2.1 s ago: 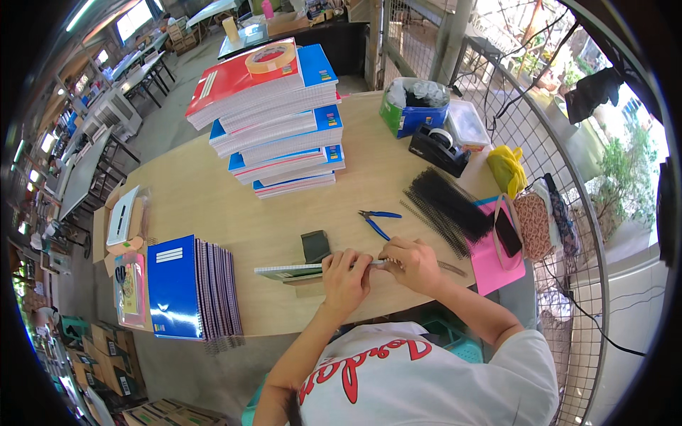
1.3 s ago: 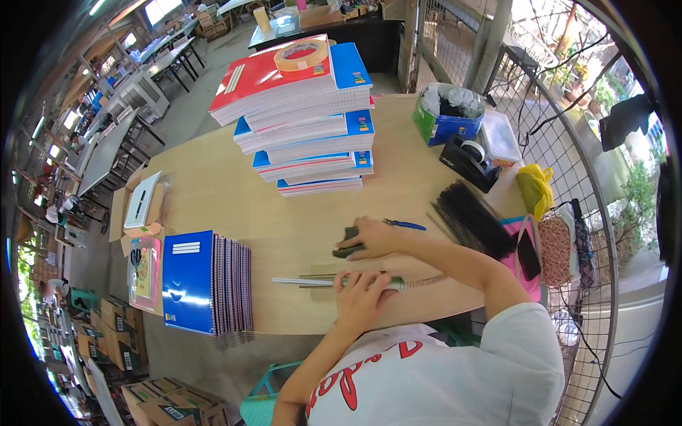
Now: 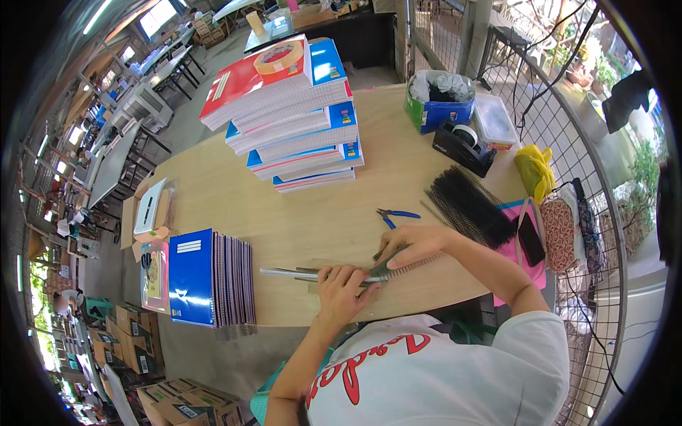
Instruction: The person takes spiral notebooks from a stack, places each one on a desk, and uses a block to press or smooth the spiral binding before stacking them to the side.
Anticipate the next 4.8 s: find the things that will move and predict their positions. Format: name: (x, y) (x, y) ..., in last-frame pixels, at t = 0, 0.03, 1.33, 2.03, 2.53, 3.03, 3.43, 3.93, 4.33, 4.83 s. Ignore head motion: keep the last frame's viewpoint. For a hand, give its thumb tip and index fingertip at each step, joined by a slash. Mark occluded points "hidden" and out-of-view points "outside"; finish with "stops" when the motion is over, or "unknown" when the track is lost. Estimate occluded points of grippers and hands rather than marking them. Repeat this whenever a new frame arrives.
black spiral binding coil: (418, 263) (418, 262) (451, 276) (419, 273) (423, 277) (427, 277) (425, 266) (426, 268) (419, 276) (418, 275)
dark green block: (386, 263) (386, 264) (407, 238) (394, 248) (390, 266) (386, 270) (392, 257) (397, 263) (391, 271) (394, 262)
right hand: (395, 271)/(381, 263) (394, 269)/(384, 259) (396, 283)/(398, 266) (398, 266)/(379, 245) (396, 274)/(383, 265) (393, 271)/(384, 263) (395, 264)/(383, 257) (395, 266)/(391, 261) stops

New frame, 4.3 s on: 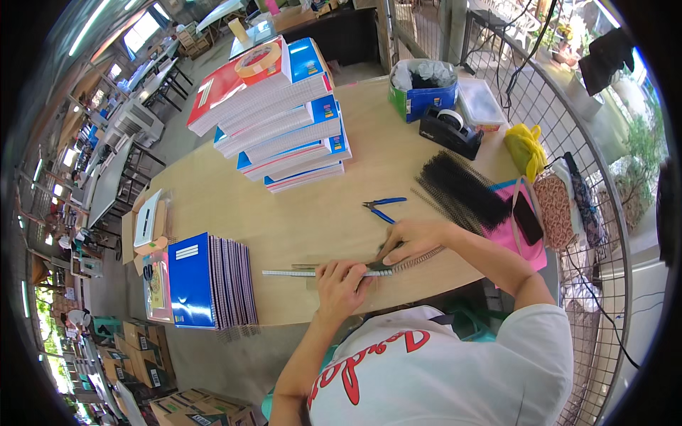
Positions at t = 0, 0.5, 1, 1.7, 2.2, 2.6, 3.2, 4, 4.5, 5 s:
black spiral binding coil: (413, 262) (412, 261) (410, 261) (403, 266) (397, 272) (407, 259) (393, 266) (384, 274) (369, 279) (368, 282)
dark green block: (385, 259) (387, 249) (382, 247) (371, 259) (372, 259) (372, 245) (365, 253) (342, 263) (329, 260) (330, 257)
left hand: (368, 276)/(362, 273) (371, 276)/(359, 259) (358, 275)/(345, 264) (355, 276)/(343, 269) (353, 274)/(345, 271) (352, 273)/(344, 271) (356, 273)/(335, 253) (336, 275)/(318, 262) (315, 270)/(284, 262) (318, 269)/(285, 262)
right hand: (388, 263)/(386, 254) (388, 260)/(386, 255) (382, 265)/(373, 256) (377, 262)/(376, 249) (380, 263)/(370, 256) (376, 258)/(372, 249) (364, 261)/(363, 253) (345, 261)/(349, 256) (331, 259)/(338, 258) (332, 262)/(333, 254)

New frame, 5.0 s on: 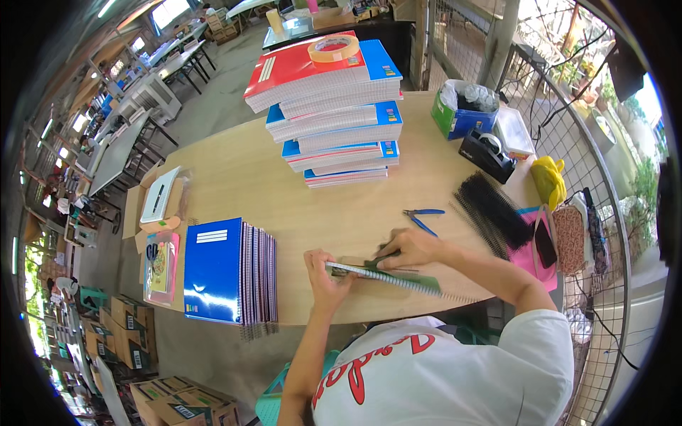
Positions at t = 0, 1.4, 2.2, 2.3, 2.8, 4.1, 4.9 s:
green-covered notebook: (384, 278) (379, 275) (367, 273) (382, 281) (380, 274) (380, 272) (387, 267)
black spiral binding coil: (413, 286) (394, 280) (396, 273) (387, 286) (388, 278) (390, 267) (391, 257)
dark green block: (380, 259) (357, 253) (348, 250) (344, 258) (340, 251) (349, 247) hidden
blue-handled cutting pliers: (420, 217) (420, 217) (420, 217) (420, 217) (420, 217) (403, 195) (334, 256)
left hand: (362, 270)/(330, 261) (337, 270)/(326, 262) (332, 272)/(323, 264) (331, 271)/(322, 262) (331, 269)/(312, 253) (334, 266)/(330, 258) (336, 261)/(329, 255)
right hand: (383, 264)/(379, 257) (358, 263)/(357, 255) (351, 260)/(348, 253) (348, 264)/(344, 255) (339, 261)/(342, 254) (399, 211)/(398, 191) (344, 267)/(342, 251)

